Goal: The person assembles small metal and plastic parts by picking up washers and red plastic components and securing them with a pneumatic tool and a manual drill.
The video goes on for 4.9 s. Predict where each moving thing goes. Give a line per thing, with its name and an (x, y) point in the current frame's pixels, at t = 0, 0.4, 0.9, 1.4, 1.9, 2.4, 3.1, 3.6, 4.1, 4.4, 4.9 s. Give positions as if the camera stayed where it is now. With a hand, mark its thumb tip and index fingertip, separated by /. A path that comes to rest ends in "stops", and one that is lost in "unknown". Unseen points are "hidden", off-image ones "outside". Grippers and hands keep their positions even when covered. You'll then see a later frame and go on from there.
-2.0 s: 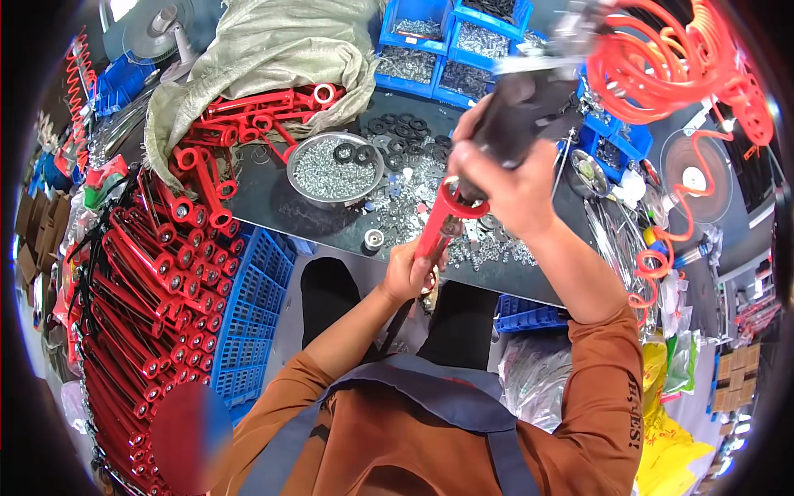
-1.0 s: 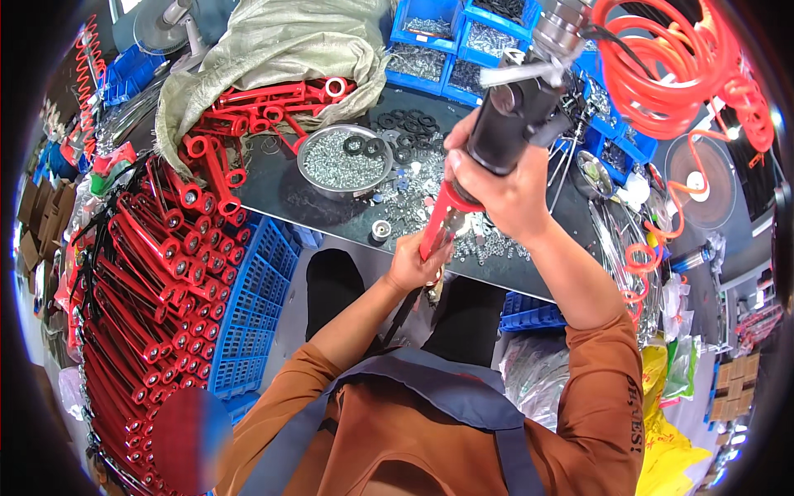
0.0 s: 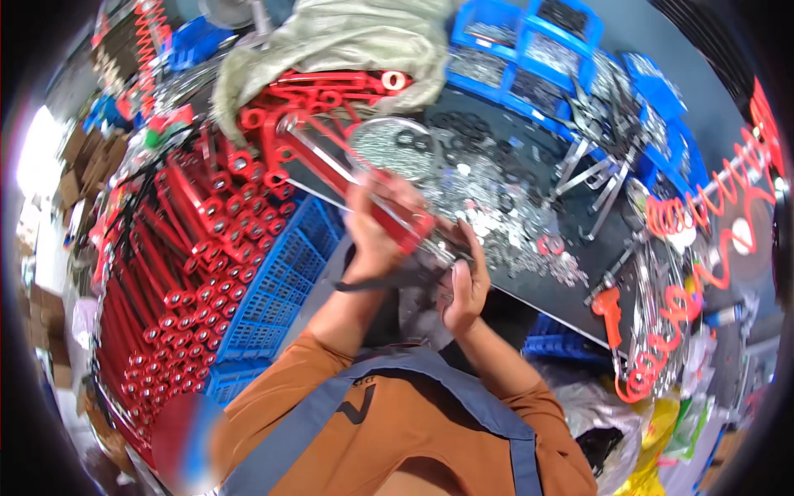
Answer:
red caulking gun with black handle: (370, 198) (232, 183) (157, 249) hidden hidden hidden hidden hidden hidden hidden hidden
black trigger handle with steel rod: hidden hidden hidden hidden hidden (550, 85) (470, 308) (439, 308) (435, 303) stops
left hand: (354, 171)/(383, 173) (218, 199)/(223, 171) (140, 237)/(143, 218) (153, 214)/(157, 197) (556, 171)/(547, 168) (537, 108)/(536, 115) (444, 304)/(446, 306) (424, 309)/(429, 298) (432, 306)/(439, 300) stops
right hand: (447, 270)/(456, 224) (422, 290)/(415, 276) (380, 307)/(376, 298) (385, 325)/(380, 314) (475, 332)/(469, 325) (500, 339)/(495, 331) (458, 339)/(454, 327) (424, 326)/(420, 323) (435, 326)/(433, 325) (434, 299)/(432, 288) (435, 303)/(430, 294)

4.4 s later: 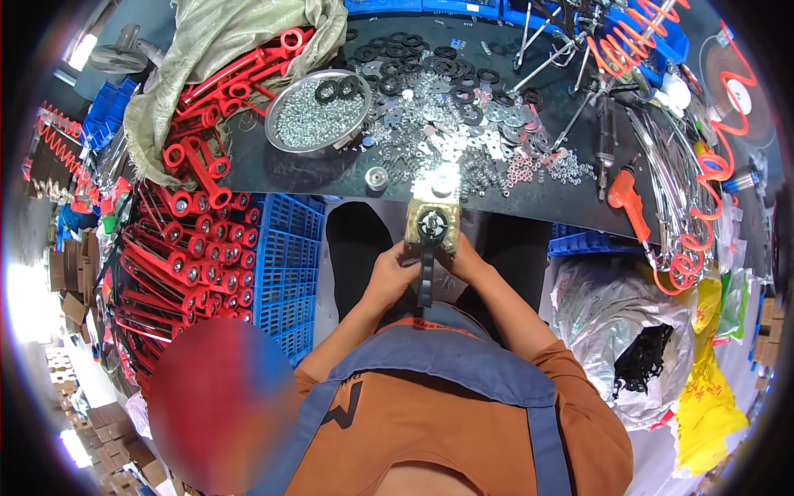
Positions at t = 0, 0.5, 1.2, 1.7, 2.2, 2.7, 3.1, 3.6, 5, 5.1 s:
red caulking gun frame: (201, 172) (201, 172) (201, 172) (201, 172) (201, 172) (201, 172) (201, 172) (214, 150) (423, 163) (423, 162)
large round metal washer: hidden hidden hidden (470, 156) (441, 226) (435, 218) (449, 217) (449, 217) hidden hidden
left hand: (429, 262)/(428, 244) (432, 258)/(433, 246) (446, 230)/(440, 204) (419, 236)/(407, 204) (429, 242)/(431, 231) (423, 242)/(431, 230) (243, 175)/(232, 168) (214, 156)/(221, 154) (435, 244)/(429, 196) (435, 243)/(426, 196)
right hand: (428, 245)/(421, 234) (431, 247)/(423, 239) (479, 126)/(479, 112) (477, 153)/(476, 156) (447, 215)/(454, 216) (503, 149)/(512, 143) (541, 148)/(544, 143) (536, 164)/(536, 163) (464, 225)/(462, 218) (461, 230)/(456, 221)

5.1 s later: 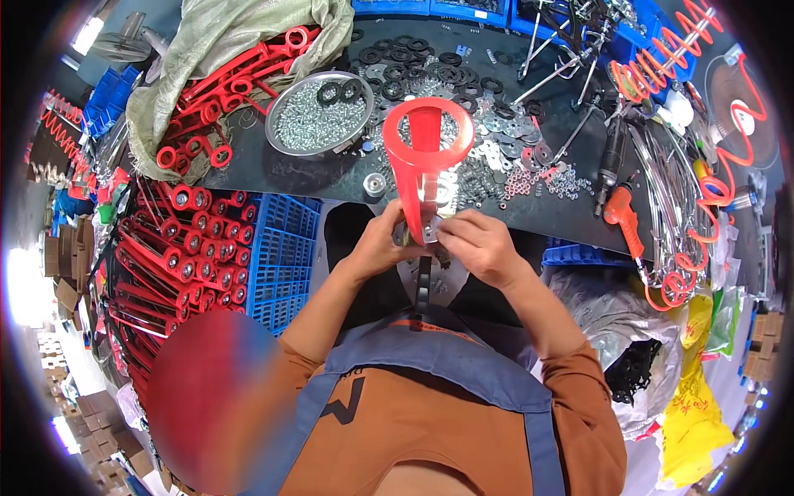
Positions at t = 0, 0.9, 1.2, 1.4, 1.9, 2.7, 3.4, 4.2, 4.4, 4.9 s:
orange pistol-grip drill: (622, 216) (622, 216) (616, 208) (619, 214) (628, 245) (526, 274) (553, 266) (481, 209) (493, 204) (546, 275)
red caulking gun frame: (424, 174) (398, 163) (398, 163) (398, 163) (398, 163) (398, 163) (398, 163) (443, 182) (443, 173) (437, 176)
left hand: (431, 252)/(425, 205) (411, 244)/(407, 207) (322, 127)/(311, 107) (332, 119)/(325, 102) (308, 87)/(316, 91) (376, 226)/(392, 239) (416, 258)/(419, 251) (435, 255)/(435, 248) (434, 258)/(432, 251) (375, 264)/(389, 265)
right hand: (457, 242)/(454, 233) (506, 240)/(497, 225) (620, 225)/(627, 206) (619, 223)/(630, 211) (617, 267)/(602, 232) (498, 309)/(489, 277) (523, 296)/(519, 259) (485, 229)/(493, 230) (499, 244)/(486, 212) (523, 313)/(514, 274)

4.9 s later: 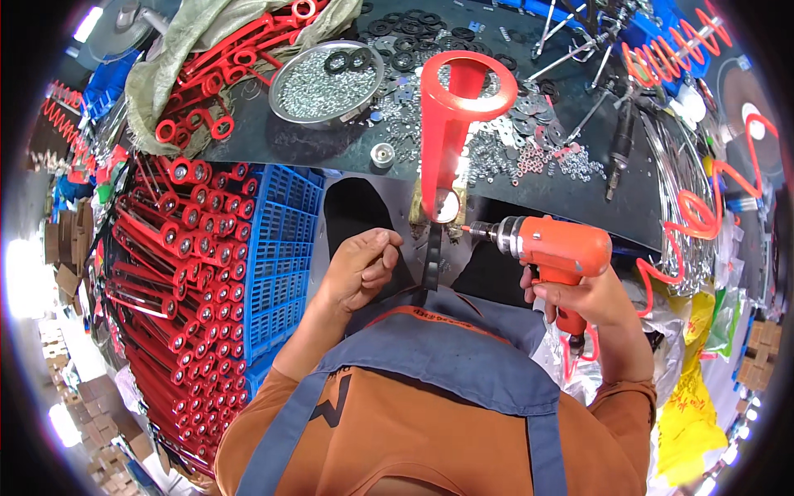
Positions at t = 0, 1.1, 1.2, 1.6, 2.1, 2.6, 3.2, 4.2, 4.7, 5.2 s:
black pneumatic screwdriver: (622, 143) (622, 143) (622, 143) (622, 143) (622, 143) (622, 143) (622, 143) (622, 143) (622, 143) (650, 162)
orange pistol-grip drill: (561, 254) (547, 260) (548, 248) (508, 208) (663, 222) (645, 210) stops
black trigger handle with steel rod: (433, 248) (433, 248) (431, 257) (437, 257) (422, 250) (433, 233) (370, 253) (425, 244) stops
red caulking gun frame: (452, 139) (452, 139) (463, 148) (485, 150) (469, 139) (442, 143) (222, 169) (455, 140) (400, 157) (407, 149)
left hand: (381, 238)/(396, 239) (411, 226)/(413, 226) (429, 233)/(414, 209) (458, 226)/(440, 184) (388, 169)/(357, 125) (423, 183)/(442, 156) (236, 170)/(269, 139) (460, 174)/(450, 157) (425, 172)/(429, 160) (424, 172)/(430, 162)
right hand: (536, 294)/(528, 252) (521, 296)/(516, 258) (526, 285)/(522, 242) (512, 248)/(494, 210) (635, 245)/(634, 209) (540, 217)/(546, 199) (445, 217)/(445, 219) (468, 144)/(467, 118) (607, 120)/(632, 111) (629, 146)/(645, 144)

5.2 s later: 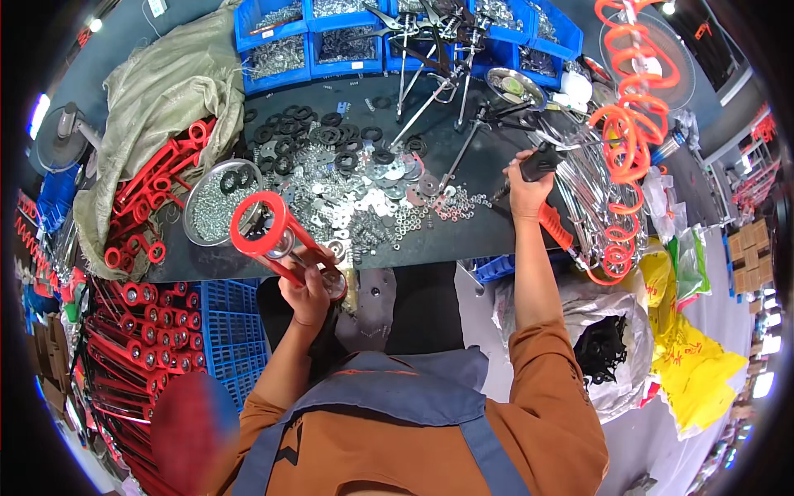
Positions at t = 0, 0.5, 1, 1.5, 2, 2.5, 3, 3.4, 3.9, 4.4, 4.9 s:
black pneumatic screwdriver: (531, 171) (512, 188) (179, 119) (174, 124) (493, 136) (502, 180) stops
black trigger handle with steel rod: (329, 325) (326, 322) (327, 325) (328, 327) (329, 329) (292, 333) (83, 405) (94, 397) hidden hidden hidden
red caulking gun frame: (292, 248) (296, 240) (335, 220) (345, 218) (310, 214) (185, 275) (119, 424) (135, 416) hidden hidden hidden
black trigger handle with steel rod: hidden hidden hidden hidden hidden hidden hidden (460, 93) (460, 93) (496, 113) (292, 141)
left hand: (309, 263)/(313, 253) (315, 258)/(310, 244) (343, 251)/(331, 239) (350, 248)/(334, 236) (333, 253)/(333, 248) (187, 277)/(208, 256) (104, 414)/(91, 391) (129, 435)/(113, 414) (106, 412)/(95, 402) (96, 390)/(83, 386) (221, 279)/(196, 235)
right hand: (508, 165)/(523, 155) (489, 185)/(500, 174) (229, 132)/(221, 74) (226, 154)/(217, 118) (492, 145)/(509, 134) (312, 298)/(303, 267) (306, 324)/(297, 312) (290, 340)/(284, 333) (453, 137)/(463, 134) (472, 147)/(474, 152) (375, 210)/(377, 207)

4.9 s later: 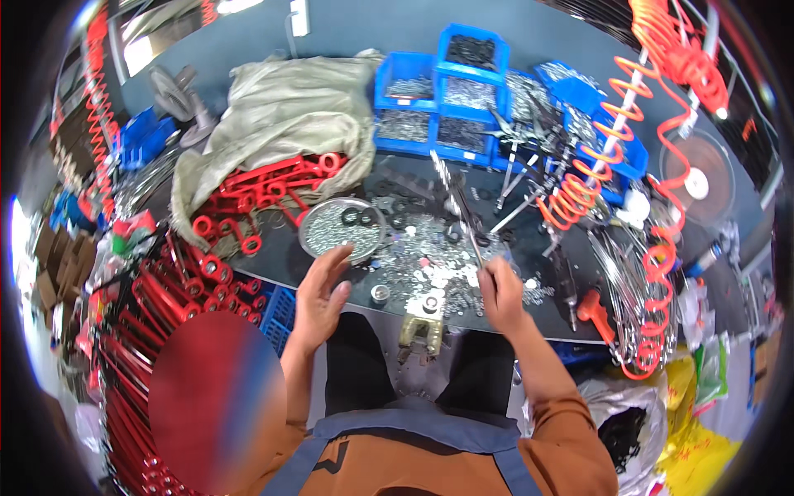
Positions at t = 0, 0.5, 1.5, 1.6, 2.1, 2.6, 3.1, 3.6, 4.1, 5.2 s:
black trigger handle with steel rod: (457, 205) (338, 330) (397, 344) (402, 359) (421, 359) stops
red caulking gun frame: (242, 233) (242, 233) (242, 233) (242, 233) (242, 233) (242, 233) (242, 233) (242, 233) (242, 233) (269, 255)
large round metal washer: hidden hidden hidden hidden hidden (452, 307) (430, 342) (422, 346) (437, 333) (422, 334)
left hand: (347, 287)/(334, 243) (333, 350)/(309, 243) (408, 343)/(421, 320) (419, 350)/(431, 329) (439, 350)/(430, 327) (427, 364)/(433, 329) (415, 350)/(423, 336) (411, 351)/(419, 338) (415, 354)/(424, 336) (245, 258)/(264, 261)
right hand: (482, 275)/(485, 273) (433, 375)/(432, 370) (432, 378)/(432, 375) (437, 374)/(438, 366) (487, 253)/(488, 250) (453, 291)/(444, 292) (433, 325)/(441, 321) (433, 328)/(441, 330) (521, 266)/(522, 266) (509, 272)/(515, 271)

